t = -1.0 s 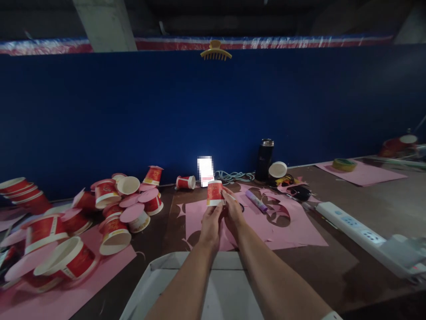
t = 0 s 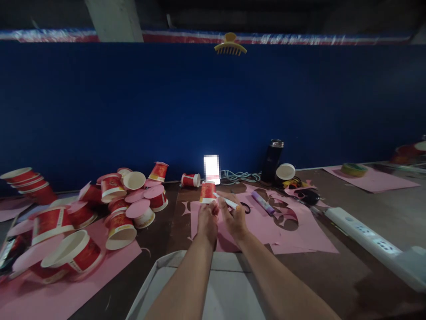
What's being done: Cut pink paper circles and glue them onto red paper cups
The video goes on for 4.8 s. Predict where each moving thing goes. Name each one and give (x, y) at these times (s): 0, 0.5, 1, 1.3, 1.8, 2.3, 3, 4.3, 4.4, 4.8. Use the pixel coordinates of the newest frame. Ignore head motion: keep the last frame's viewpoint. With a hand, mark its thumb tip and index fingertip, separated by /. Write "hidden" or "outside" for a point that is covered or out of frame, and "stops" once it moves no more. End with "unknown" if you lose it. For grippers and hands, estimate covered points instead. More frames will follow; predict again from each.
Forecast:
white glue pen: (227, 202) (229, 202) (228, 201) (228, 200) (230, 199) (232, 197) stops

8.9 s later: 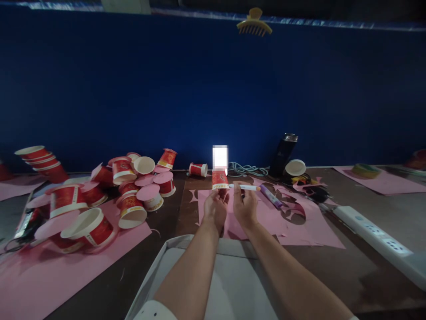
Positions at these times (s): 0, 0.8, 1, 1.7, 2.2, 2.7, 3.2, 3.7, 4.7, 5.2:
red paper cup: (220, 179) (222, 179) (222, 179) (223, 179) (223, 180) (219, 179) (220, 178) (224, 176) (232, 180) (232, 178)
left hand: (218, 189)/(219, 188) (217, 189)/(219, 187) (217, 189)/(219, 188) (218, 189)/(219, 188) (217, 189)/(218, 189) (215, 189)/(217, 188) (217, 188)/(218, 187) (223, 188)/(224, 186) (230, 189)/(232, 190) (227, 189)/(226, 186)

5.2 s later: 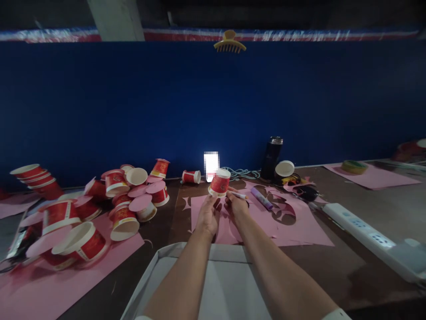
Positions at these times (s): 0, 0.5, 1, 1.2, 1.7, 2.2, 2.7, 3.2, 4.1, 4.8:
red paper cup: (220, 183) (203, 191) (177, 183) (185, 186) (201, 187) stops
white glue pen: (238, 196) (226, 197) (227, 198) (228, 197) (229, 198) (230, 193) (226, 193) (224, 194) (222, 193) (213, 191)
small orange pen cap: hidden hidden (211, 214) (211, 214) (211, 214) (209, 208) (207, 203) (210, 204) (211, 203) hidden
black scissors: (246, 203) (246, 203) (246, 203) (246, 203) (246, 203) (246, 203) (246, 203) (246, 203) (246, 203) (234, 194)
left hand: (217, 195)/(216, 191) (196, 191)/(199, 190) (173, 187)/(174, 186) (182, 191)/(181, 188) (187, 198)/(181, 194) (214, 212)/(211, 212) (209, 207)/(210, 204) (208, 207)/(210, 206) (209, 206)/(211, 205) (205, 207)/(206, 200)
right hand: (225, 191)/(228, 189) (219, 196)/(219, 192) (220, 196)/(220, 192) (223, 195)/(222, 191) (223, 196)/(222, 190) (223, 191)/(221, 195) (220, 191)/(217, 198) (215, 195)/(214, 201) (212, 196)/(213, 206) (236, 196)/(237, 192)

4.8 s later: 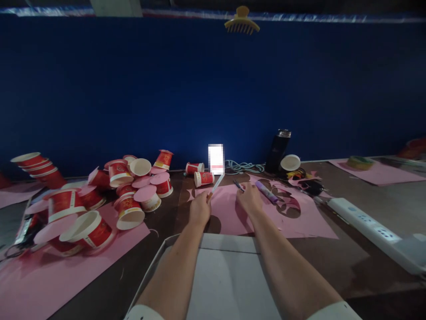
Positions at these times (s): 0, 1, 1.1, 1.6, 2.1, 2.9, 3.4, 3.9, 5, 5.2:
red paper cup: (204, 179) (204, 179) (204, 179) (204, 179) (204, 179) (211, 181) (194, 176) (192, 180) stops
white glue pen: (218, 183) (223, 181) (223, 181) (223, 181) (223, 181) (223, 181) (223, 181) (223, 181) (238, 181) (239, 185)
small orange pen cap: hidden (215, 187) (215, 187) (215, 187) (215, 187) (215, 187) (215, 187) (215, 187) (224, 191) (226, 196)
black scissors: (240, 187) (234, 183) (234, 184) (238, 170) (228, 190) (232, 189) (243, 186) (249, 188) (255, 196) (255, 196)
left hand: (209, 199)/(210, 193) (210, 203)/(206, 200) (210, 203)/(206, 200) (210, 203)/(207, 199) (208, 202)/(206, 201) (212, 190)/(208, 174) (199, 178)/(189, 172) (194, 179)/(177, 168) (222, 193)/(222, 193) (226, 199)/(225, 199)
right hand: (241, 189)/(242, 184) (236, 181)/(234, 184) (235, 182)/(232, 183) (234, 173)/(237, 166) (223, 190)/(224, 189) (230, 186)/(230, 186) (239, 186)/(243, 180) (247, 188)/(252, 181) (235, 184)/(233, 190) (232, 185)/(231, 194)

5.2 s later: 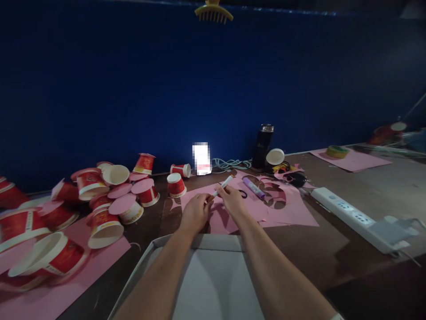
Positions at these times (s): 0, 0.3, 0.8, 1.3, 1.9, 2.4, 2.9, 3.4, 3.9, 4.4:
red paper cup: (176, 185) (176, 185) (176, 185) (176, 186) (193, 197) (187, 199) (191, 201) stops
white glue pen: (224, 185) (224, 186) (229, 181) (223, 184) (227, 181) (224, 183) (223, 183) (220, 184) (220, 185) (210, 193)
left hand: (211, 201)/(211, 201) (212, 200)/(212, 204) (185, 205)/(184, 207) (181, 182)/(160, 172) (198, 197)/(190, 182) (192, 199)/(185, 183) (195, 204)/(190, 187) (195, 205)/(190, 188) (195, 207)/(191, 190) (196, 206)/(193, 186)
right hand: (217, 185)/(217, 195) (216, 185)/(215, 195) (228, 177)/(224, 184) (219, 180)/(216, 188) (222, 179)/(220, 185) (219, 181)/(217, 187) (217, 182)/(214, 186) (214, 184)/(212, 186) (213, 186)/(212, 186) (203, 194)/(208, 202)

